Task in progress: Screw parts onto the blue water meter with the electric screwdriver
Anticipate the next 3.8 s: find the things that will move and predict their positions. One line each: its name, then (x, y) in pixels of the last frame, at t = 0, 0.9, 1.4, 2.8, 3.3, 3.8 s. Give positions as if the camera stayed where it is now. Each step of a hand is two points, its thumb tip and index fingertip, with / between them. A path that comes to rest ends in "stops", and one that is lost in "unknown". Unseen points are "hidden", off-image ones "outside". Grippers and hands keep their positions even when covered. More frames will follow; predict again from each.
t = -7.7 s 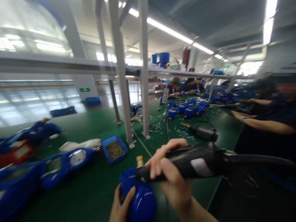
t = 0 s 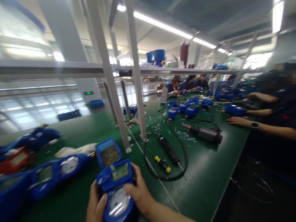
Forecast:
blue water meter: (117, 192) (123, 202) (124, 208) hidden hidden (126, 190)
blue plastic meter cover: (116, 175) (119, 179) (120, 184) hidden hidden hidden
right hand: (125, 188)/(129, 164) (119, 192)/(124, 158) (120, 197)/(120, 166) unknown

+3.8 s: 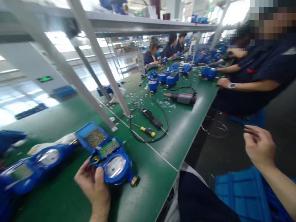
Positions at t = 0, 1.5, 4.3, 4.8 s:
blue water meter: (112, 163) hidden (134, 174) (134, 174)
black electric screwdriver: (152, 119) (98, 140) hidden hidden
right hand: (246, 136)/(244, 130) (90, 125)/(89, 116) unknown

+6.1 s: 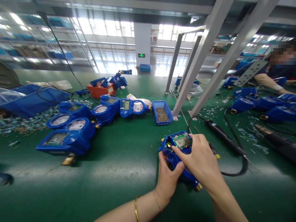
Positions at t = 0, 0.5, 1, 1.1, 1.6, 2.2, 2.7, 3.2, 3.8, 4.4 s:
blue water meter: (179, 157) (181, 157) (180, 156) (180, 156) (182, 154) (184, 155) (184, 154) (181, 157) (174, 160) (182, 154)
left hand: (181, 160)/(169, 149) (187, 163)/(171, 149) (183, 160)/(170, 148) (184, 160)/(170, 147) (175, 153)/(171, 150) (171, 150)/(176, 147) (172, 147)/(176, 146) (154, 141)/(157, 136) (139, 126)/(140, 127) (140, 126)/(142, 128)
right hand: (174, 145)/(186, 137) (177, 145)/(187, 136) (176, 144)/(185, 133) (176, 142)/(186, 132) (188, 137)/(188, 132) (183, 136)/(177, 130) (181, 136)/(175, 130) (187, 140)/(179, 148) (181, 144)/(173, 140) (194, 141)/(180, 146)

